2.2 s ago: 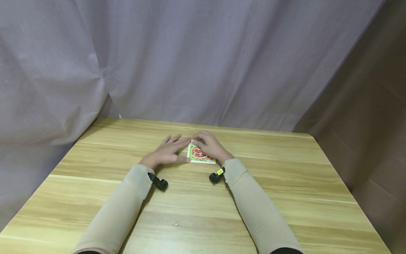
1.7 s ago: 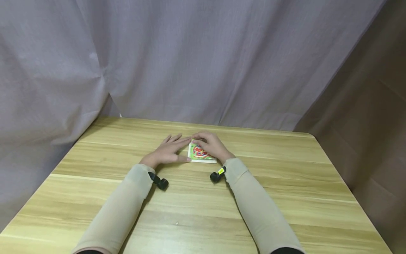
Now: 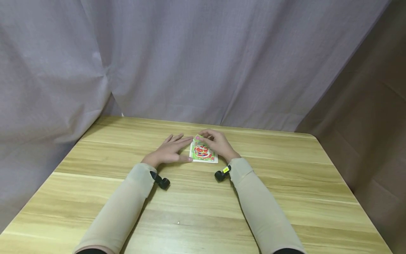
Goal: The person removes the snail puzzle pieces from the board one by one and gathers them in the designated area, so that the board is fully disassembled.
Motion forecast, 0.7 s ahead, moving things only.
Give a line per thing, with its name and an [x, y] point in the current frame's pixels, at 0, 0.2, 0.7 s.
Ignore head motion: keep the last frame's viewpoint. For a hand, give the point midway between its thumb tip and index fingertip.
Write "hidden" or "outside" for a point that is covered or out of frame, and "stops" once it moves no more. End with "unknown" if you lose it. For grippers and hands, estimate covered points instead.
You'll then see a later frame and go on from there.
green corner puzzle piece with pink flower: [199, 139] [200, 139] [211, 139]
right hand: [205, 137] [207, 137] [218, 136]

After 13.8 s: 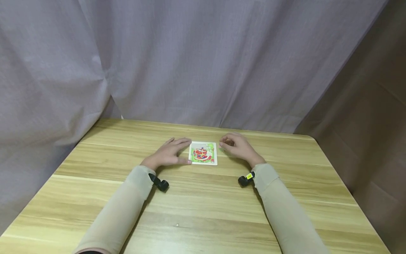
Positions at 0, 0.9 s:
right hand: [227, 143] [218, 146]

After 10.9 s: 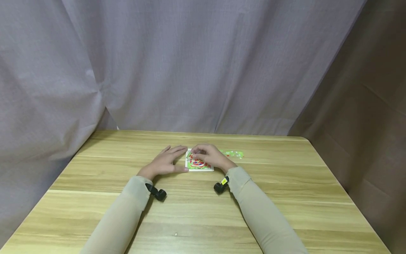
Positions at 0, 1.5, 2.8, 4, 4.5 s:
green and red snail shell puzzle piece: [192, 157] [210, 155] [221, 162] stops
right hand: [199, 155] [216, 152] [228, 160] stops

